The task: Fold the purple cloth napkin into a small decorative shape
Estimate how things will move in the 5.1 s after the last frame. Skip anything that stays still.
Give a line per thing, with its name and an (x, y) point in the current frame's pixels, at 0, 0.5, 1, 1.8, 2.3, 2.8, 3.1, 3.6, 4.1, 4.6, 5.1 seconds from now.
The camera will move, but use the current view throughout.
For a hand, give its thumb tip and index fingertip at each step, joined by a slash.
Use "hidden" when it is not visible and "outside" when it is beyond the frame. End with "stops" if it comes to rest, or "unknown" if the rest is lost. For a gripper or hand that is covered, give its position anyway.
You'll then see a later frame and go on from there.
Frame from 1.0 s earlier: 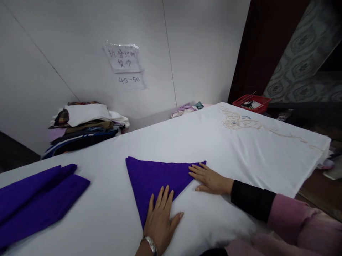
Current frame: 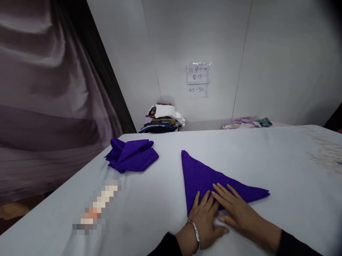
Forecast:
left hand: (229, 231)/(223, 197) (211, 201)/(210, 187) (180, 154)/(184, 146) (185, 150)/(185, 149) (185, 151)/(184, 149) (182, 147)/(178, 150) (183, 152)/(180, 151) (180, 152)/(178, 154) (185, 157)/(181, 159) (205, 190)/(200, 174) (205, 187)/(199, 173)

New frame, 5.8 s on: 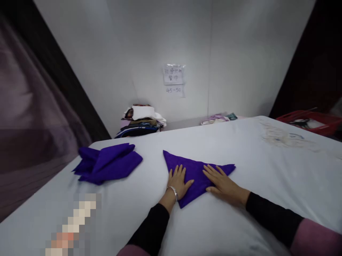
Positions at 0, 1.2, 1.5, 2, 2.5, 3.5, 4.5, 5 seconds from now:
purple triangular folded cloth napkin: (192, 175) (193, 177) (194, 180) (203, 181) (202, 181) (199, 176) stops
left hand: (193, 180)/(185, 168) (168, 156)/(165, 154) (167, 160)/(162, 155) (163, 182)/(150, 172) (177, 185)/(176, 175) (180, 189)/(176, 176) (184, 185)/(178, 171) (218, 218)/(211, 191)
right hand: (208, 189)/(203, 171) (228, 170)/(232, 172) (230, 169)/(234, 171) (218, 152)/(217, 152) (206, 164)/(202, 156) (208, 162)/(210, 153) (205, 170)/(204, 157) (201, 184)/(197, 168)

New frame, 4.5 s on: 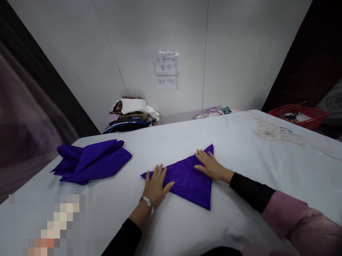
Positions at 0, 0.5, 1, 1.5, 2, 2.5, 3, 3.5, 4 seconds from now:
left hand: (174, 183)/(168, 169) (206, 214)/(200, 188) (206, 218)/(203, 190) (206, 220)/(205, 193) (207, 218)/(205, 193) (209, 223)/(204, 191) (162, 179)/(156, 169) (147, 172)/(143, 170) (150, 172)/(148, 177)
right hand: (196, 167)/(195, 154) (190, 181)/(188, 165) (197, 160)/(198, 150) (201, 151)/(203, 144) (199, 173)/(196, 159) (194, 200)/(189, 180) (194, 204)/(189, 183) unknown

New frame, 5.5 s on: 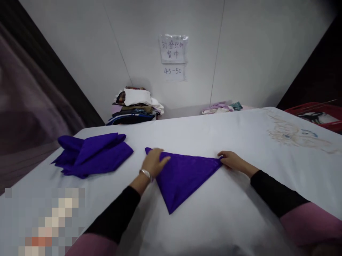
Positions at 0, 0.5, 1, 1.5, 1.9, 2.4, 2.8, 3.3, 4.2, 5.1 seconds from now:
purple triangular folded cloth napkin: (181, 175) (178, 172) (177, 178) (179, 179) (179, 179) (176, 181) (179, 184) (180, 189) (181, 189) (176, 186)
left hand: (169, 160)/(165, 153) (156, 191)/(158, 195) (192, 204)/(193, 194) (217, 194)/(216, 191) (215, 197)/(217, 196) (208, 202)/(211, 196) (165, 204)/(169, 195) (145, 207)/(154, 199) (162, 168)/(160, 161) (163, 146)/(163, 141)
right hand: (222, 161)/(217, 156) (226, 179)/(222, 179) (227, 197)/(221, 190) (230, 194)/(222, 183) (229, 189)/(222, 184) (226, 193)/(220, 185) (226, 194)/(220, 185) (229, 201)/(221, 193) (231, 206)/(222, 198) (169, 145)/(165, 137)

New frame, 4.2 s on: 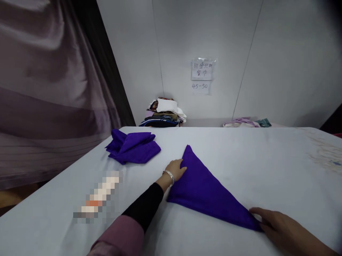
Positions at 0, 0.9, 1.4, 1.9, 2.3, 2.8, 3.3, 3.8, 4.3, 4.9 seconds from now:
purple triangular folded cloth napkin: (203, 191) (197, 183) (195, 182) (198, 184) (197, 184) (198, 185) (198, 185) (197, 185) (199, 188) (199, 188)
left hand: (185, 168)/(184, 161) (187, 149)/(187, 145) (187, 149)/(188, 145) (189, 151)/(190, 147) (188, 149)/(191, 147) (188, 149)/(190, 147) (188, 149)/(190, 148) (188, 153)/(189, 149) stops
right hand: (260, 222)/(248, 212) (192, 148)/(189, 141) (188, 145)/(187, 140) (185, 141)/(185, 141) (187, 145)/(185, 141) (187, 145)/(184, 142) (187, 145)/(185, 142) (187, 146)/(184, 143) (189, 143)/(187, 140) (185, 152)/(184, 146)

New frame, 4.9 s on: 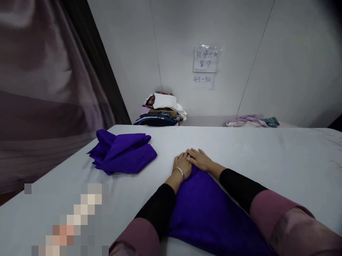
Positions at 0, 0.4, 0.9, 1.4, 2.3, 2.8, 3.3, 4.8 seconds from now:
purple triangular folded cloth napkin: (205, 212) (205, 212) (205, 212) (205, 212) (205, 212) (205, 212) (205, 212) (217, 212)
left hand: (192, 161)/(193, 154) (194, 186)/(189, 171) (192, 241)/(184, 206) (193, 195)/(187, 176) (197, 189)/(189, 174) (197, 189)/(188, 174) (196, 188)/(188, 172) (204, 240)/(207, 230)
right hand: (187, 160)/(185, 151) (187, 162)/(186, 153) (187, 162)/(186, 153) (187, 163)/(186, 153) (182, 163)/(183, 153) (183, 163)/(182, 154) (199, 220)/(195, 187) outside/(282, 255)

